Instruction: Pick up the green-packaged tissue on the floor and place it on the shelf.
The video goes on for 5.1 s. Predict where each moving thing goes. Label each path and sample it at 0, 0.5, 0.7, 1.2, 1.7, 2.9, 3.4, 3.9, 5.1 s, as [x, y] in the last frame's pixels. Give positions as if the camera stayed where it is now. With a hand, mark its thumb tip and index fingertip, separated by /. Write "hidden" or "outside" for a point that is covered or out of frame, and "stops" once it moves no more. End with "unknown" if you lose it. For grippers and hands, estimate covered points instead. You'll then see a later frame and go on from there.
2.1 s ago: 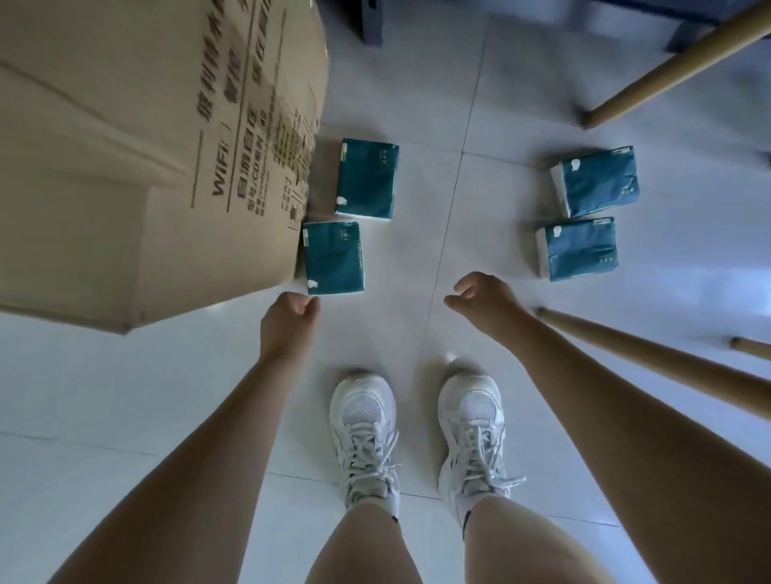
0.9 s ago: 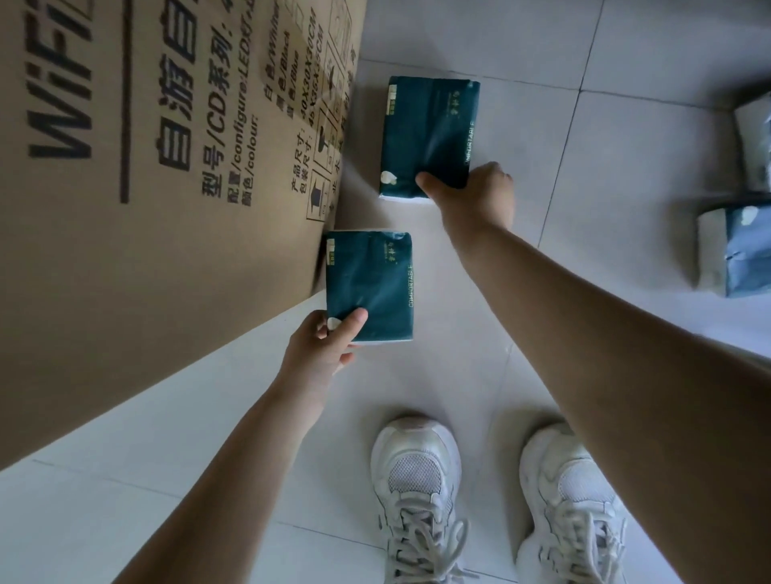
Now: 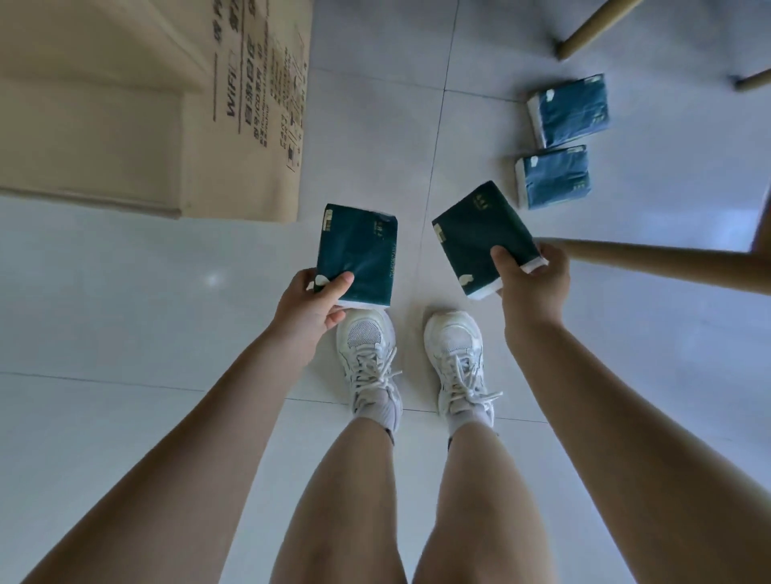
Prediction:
green tissue pack: [358, 255] [364, 346] outside hidden hidden hidden hidden hidden hidden
green tissue pack: [487, 240] [595, 385] outside hidden hidden hidden hidden hidden hidden
left hand: [347, 271]/[337, 274] [349, 392]/[337, 377] outside unknown
right hand: [495, 247]/[522, 245] [606, 366]/[615, 353] outside unknown

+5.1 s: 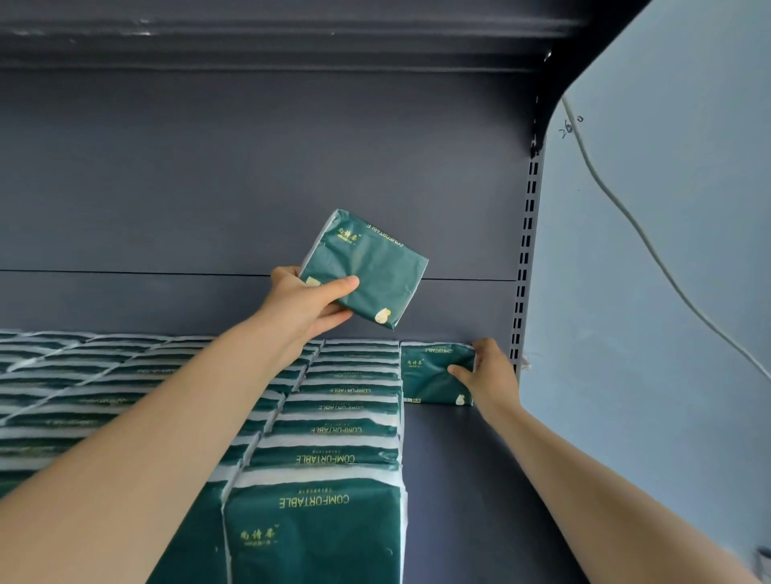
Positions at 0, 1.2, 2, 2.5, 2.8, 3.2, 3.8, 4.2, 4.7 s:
green tissue pack: [364, 269] [440, 343] [444, 383] [445, 381] [445, 383] [446, 401] stops
green tissue pack: [437, 373] [463, 431] hidden hidden hidden hidden hidden hidden hidden
left hand: [357, 280]/[324, 268] [415, 385]/[377, 367] [414, 470]/[369, 460] [413, 468]/[358, 469] [408, 482]/[357, 472] [407, 476]/[372, 403] unknown
right hand: [450, 365]/[469, 351] [458, 350]/[463, 332] [454, 382]/[475, 373] [450, 383]/[473, 375] [461, 398]/[483, 396] [496, 428]/[518, 437] outside/[559, 510] unknown

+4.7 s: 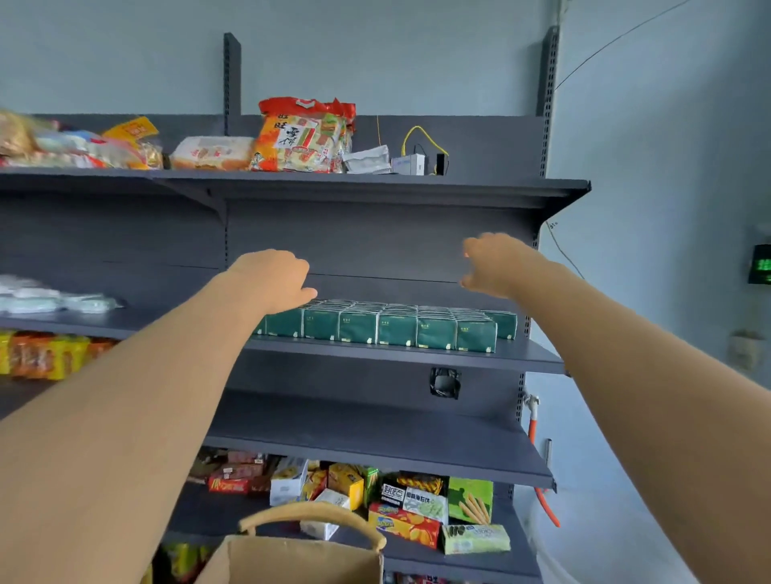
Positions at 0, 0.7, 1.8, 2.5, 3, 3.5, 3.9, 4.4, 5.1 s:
left hand: [316, 285]/[293, 279] outside outside [116, 550]/[113, 555] outside outside outside outside outside
right hand: [463, 273]/[470, 254] [201, 394]/[240, 350] [58, 501]/[88, 480] [136, 579]/[161, 573] outside outside outside outside outside

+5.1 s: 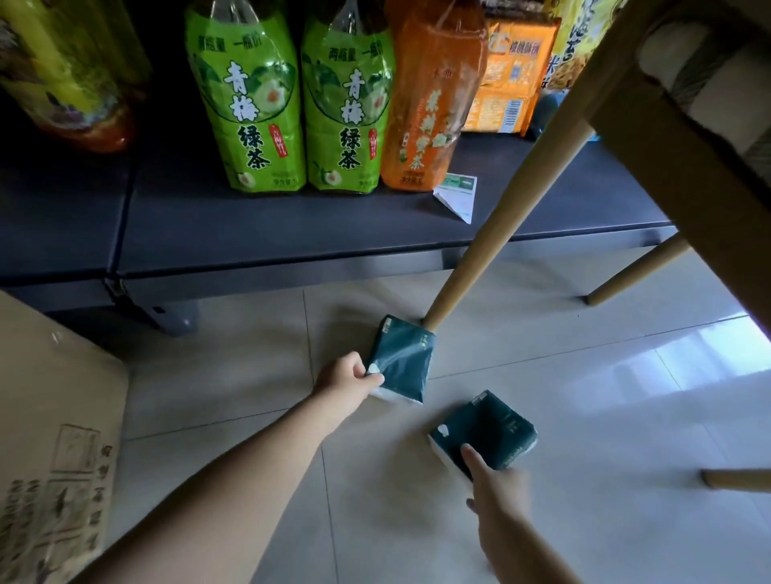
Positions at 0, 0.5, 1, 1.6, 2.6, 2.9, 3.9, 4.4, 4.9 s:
green tissue pack: [401, 358] [348, 351] outside hidden hidden hidden hidden hidden hidden
green tissue pack: [484, 436] [458, 410] outside hidden hidden hidden hidden hidden hidden
left hand: [378, 375]/[359, 378] [335, 369]/[333, 370] outside unknown
right hand: [460, 447]/[473, 467] [448, 429]/[463, 441] outside unknown

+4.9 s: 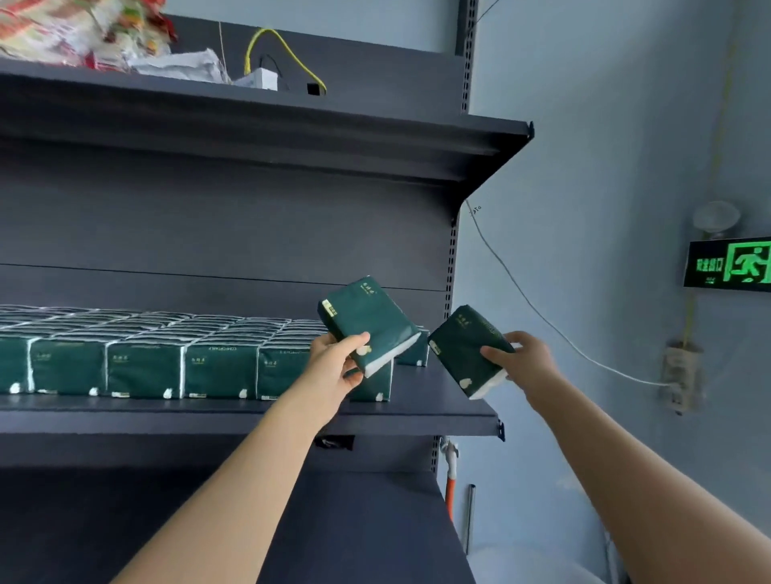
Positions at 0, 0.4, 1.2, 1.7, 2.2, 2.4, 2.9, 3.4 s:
green tissue pack: [369, 325] [377, 294] [384, 278] [386, 275] [415, 285] [424, 294] [410, 349] [407, 352]
green tissue pack: [471, 350] [430, 342] [405, 346] [418, 338] [418, 338] [418, 338] hidden hidden
left hand: [369, 336]/[358, 332] [383, 301]/[371, 299] [390, 286]/[379, 286] [396, 292]/[378, 286] [421, 304]/[417, 294] [400, 314]/[392, 313] [396, 353]/[381, 334] [399, 357]/[381, 340]
right hand: [483, 348]/[493, 341] [438, 337]/[439, 331] [407, 348]/[408, 323] [427, 300]/[421, 306] [425, 287]/[428, 289] [434, 293]/[438, 294] [417, 349]/[428, 347] [412, 352]/[418, 344]

